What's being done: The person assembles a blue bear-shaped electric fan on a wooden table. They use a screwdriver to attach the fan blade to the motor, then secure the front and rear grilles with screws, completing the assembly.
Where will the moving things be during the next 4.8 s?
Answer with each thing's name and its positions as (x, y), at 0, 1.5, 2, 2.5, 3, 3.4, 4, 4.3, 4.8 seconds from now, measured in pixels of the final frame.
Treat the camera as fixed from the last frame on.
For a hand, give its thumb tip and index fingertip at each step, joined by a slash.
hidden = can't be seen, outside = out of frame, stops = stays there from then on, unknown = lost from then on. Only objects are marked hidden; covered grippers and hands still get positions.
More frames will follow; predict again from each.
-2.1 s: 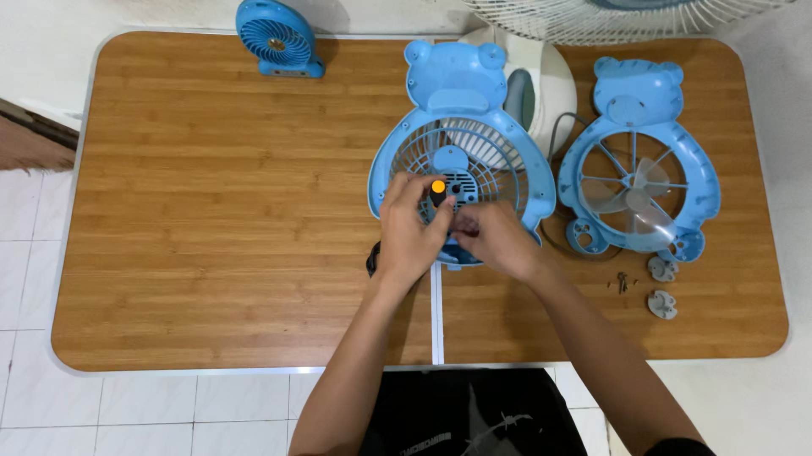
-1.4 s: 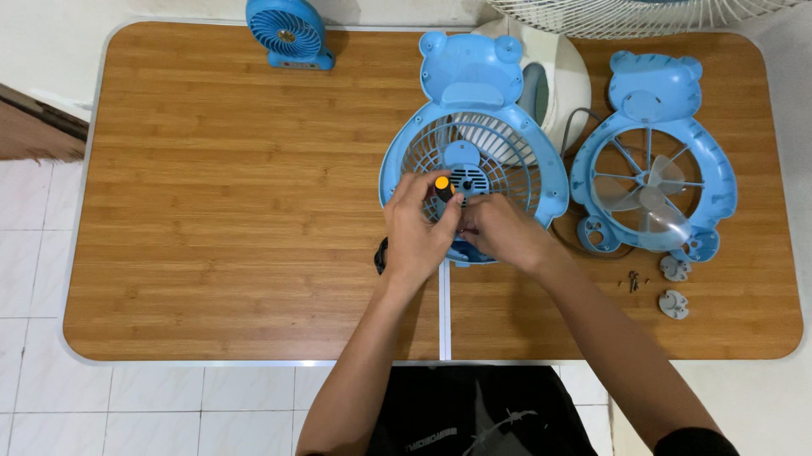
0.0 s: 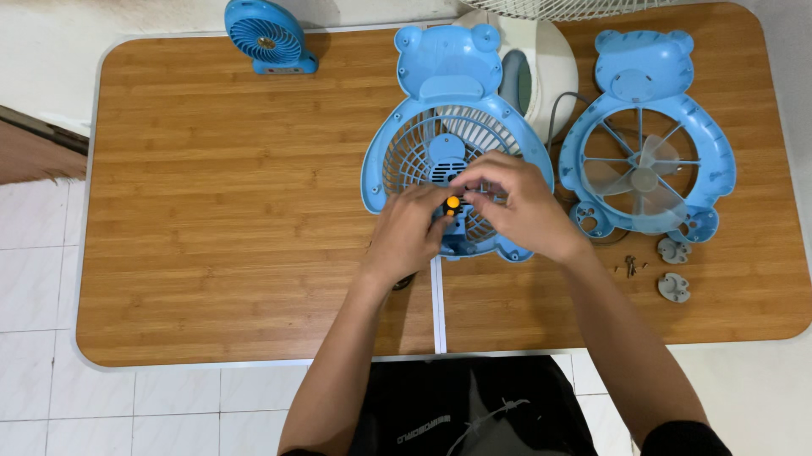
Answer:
left hand: (449, 221)/(457, 192) (450, 220)/(445, 200) (451, 220)/(442, 200) (446, 222)/(449, 198) (451, 217)/(442, 196) (455, 223)/(453, 200) (454, 228)/(450, 198) (449, 228)/(446, 205) (449, 226)/(447, 205)
right hand: (470, 201)/(459, 186) (454, 215)/(440, 202) (436, 219)/(464, 198) (459, 212)/(439, 204) (451, 214)/(466, 200) (461, 221)/(456, 205) (440, 220)/(456, 203) (451, 231)/(455, 206) (458, 216)/(449, 204)

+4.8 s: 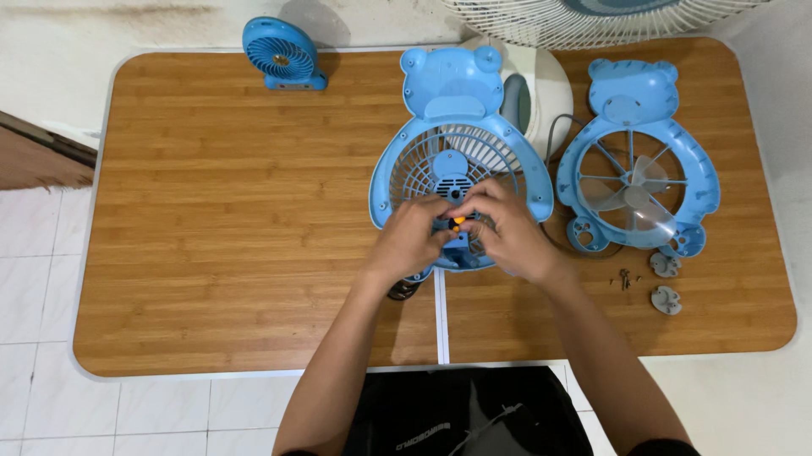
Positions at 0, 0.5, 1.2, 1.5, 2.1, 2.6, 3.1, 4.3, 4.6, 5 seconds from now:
black and orange screwdriver: (457, 223) (463, 224) (453, 220) (453, 219) (429, 199) (435, 177) (434, 175) (428, 178) (403, 157) (371, 190)
left hand: (455, 236)/(453, 216) (456, 236)/(456, 218) (454, 238)/(451, 214) (451, 232)/(449, 214) (437, 206)/(432, 184) (445, 181)/(441, 157) (448, 179)/(442, 153) (440, 182)/(434, 156) (413, 168)/(392, 125) (396, 199)/(366, 171)
right hand: (464, 226)/(455, 215) (450, 232)/(468, 216) (448, 227)/(449, 214) (442, 227)/(453, 215) (490, 202)/(493, 188) (464, 212)/(462, 184) (440, 228)/(453, 165) (441, 228)/(455, 166) (492, 196)/(504, 150) (513, 196)/(550, 157)

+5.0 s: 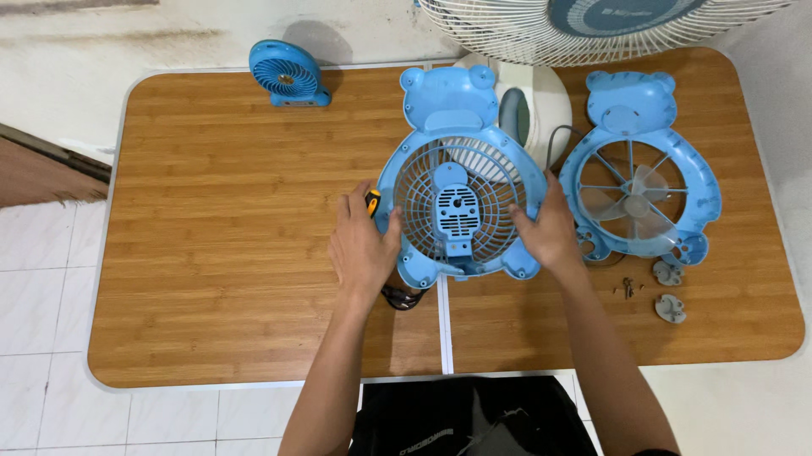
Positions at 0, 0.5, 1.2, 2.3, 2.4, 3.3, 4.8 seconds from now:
black and orange screwdriver: (372, 201) (364, 203) (333, 198) (591, 192) (589, 193) (477, 191) (414, 171)
blue bear-shaped rear fan housing with motor: (458, 186) (453, 179) (420, 172) (427, 159) stops
translucent fan blade: (637, 206) (637, 206) (637, 206) (632, 190) (630, 191) (500, 180) (428, 176)
left hand: (396, 210)/(367, 183) (387, 209)/(366, 190) (355, 199)/(331, 180) (586, 203)/(586, 181) (584, 206)/(582, 186) (482, 214)/(482, 173) (431, 193)/(419, 162)
right hand: (512, 206)/(547, 168) (518, 200)/(535, 171) (485, 192)/(504, 160) (627, 214)/(632, 183) (632, 217)/(630, 182) (494, 204)/(493, 168) (446, 185)/(442, 175)

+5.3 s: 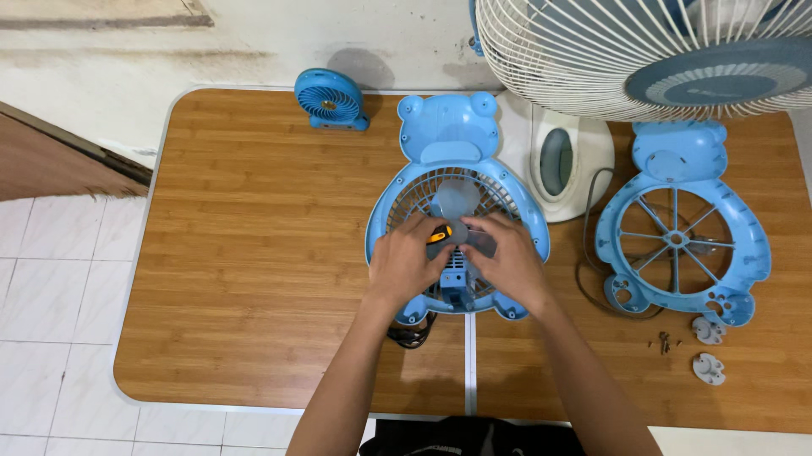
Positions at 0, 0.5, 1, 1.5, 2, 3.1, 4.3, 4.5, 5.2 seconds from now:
black and orange screwdriver: (439, 234) (438, 235) (440, 237) (441, 238) (440, 238) (443, 243) (427, 247) (447, 248) (572, 274)
left hand: (452, 247)/(446, 225) (451, 247)/(447, 226) (450, 247)/(447, 224) (449, 247)/(447, 227) (454, 247)/(446, 226) (455, 251)/(446, 234) (431, 255)/(428, 236) (451, 259)/(451, 240) (571, 281)/(574, 269)
right hand: (464, 250)/(461, 219) (460, 247)/(459, 219) (461, 247)/(462, 219) (460, 249)/(461, 223) (463, 237)/(459, 223) (464, 240)/(462, 227) (466, 276)/(462, 263) (490, 264)/(487, 250) (593, 285)/(610, 250)

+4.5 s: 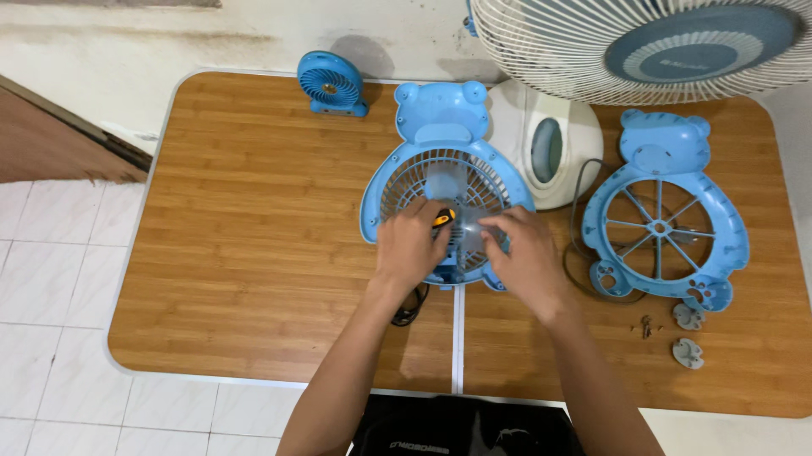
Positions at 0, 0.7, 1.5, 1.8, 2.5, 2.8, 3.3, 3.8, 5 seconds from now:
black and orange screwdriver: (443, 218) (560, 245) (563, 244) (563, 242) (480, 237) (452, 232) (432, 217) (425, 203) (631, 296)
blue bear-shaped rear fan housing with motor: (445, 196) (445, 196) (445, 196) (445, 196) (457, 194) (443, 191) (424, 170) (418, 157) (417, 153)
translucent fan blade: (452, 213) (420, 167) stops
blue bear-shaped front grille: (662, 217) (662, 217) (668, 208) (667, 209) (677, 218) (677, 218) (677, 218) (677, 218) (703, 217)
left hand: (447, 228)/(447, 210) (559, 252)/(562, 240) (557, 253)/(560, 238) (556, 254)/(555, 239) (492, 247)/(482, 225) (459, 239)/(449, 218) (436, 225)/(426, 209) (430, 209)/(419, 193) (630, 308)/(640, 272)
right hand: (483, 234)/(481, 221) (580, 261)/(597, 226) (582, 276)/(599, 234) (580, 276)/(594, 237) (510, 226)/(543, 193) (501, 231)/(531, 191) (484, 213)/(513, 175) (478, 197)/(505, 159) (665, 302)/(653, 265)

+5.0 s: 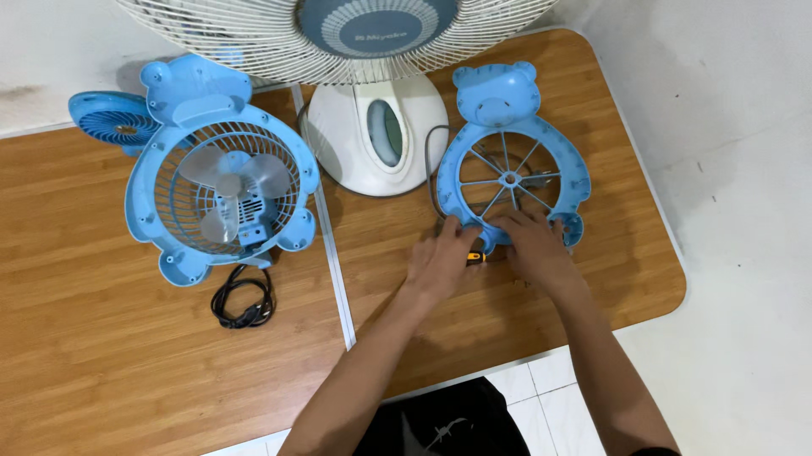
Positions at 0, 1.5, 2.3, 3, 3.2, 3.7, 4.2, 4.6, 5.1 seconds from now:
black and orange screwdriver: (475, 257) (339, 263) (346, 260) (349, 262) (352, 263) (348, 261) (447, 262) (494, 268) (492, 270)
blue bear-shaped front grille: (509, 166) (407, 214) (408, 235) (417, 243) (421, 255) (421, 248) (427, 244) (436, 245) (436, 245)
left hand: (477, 269)/(477, 232) (347, 260)/(326, 230) (361, 280)/(336, 240) (350, 278)/(343, 248) (350, 280)/(347, 249) (353, 273)/(346, 243) (446, 275)/(448, 245) (490, 279)/(493, 258) (490, 280)/(494, 256)
right hand: (513, 253)/(493, 221) (357, 258)/(349, 234) (384, 253)/(369, 236) (433, 260)/(415, 243) (431, 274)/(415, 255) (430, 267)/(414, 250) (468, 273)/(468, 252) (554, 294)/(566, 271) (566, 287)/(572, 275)

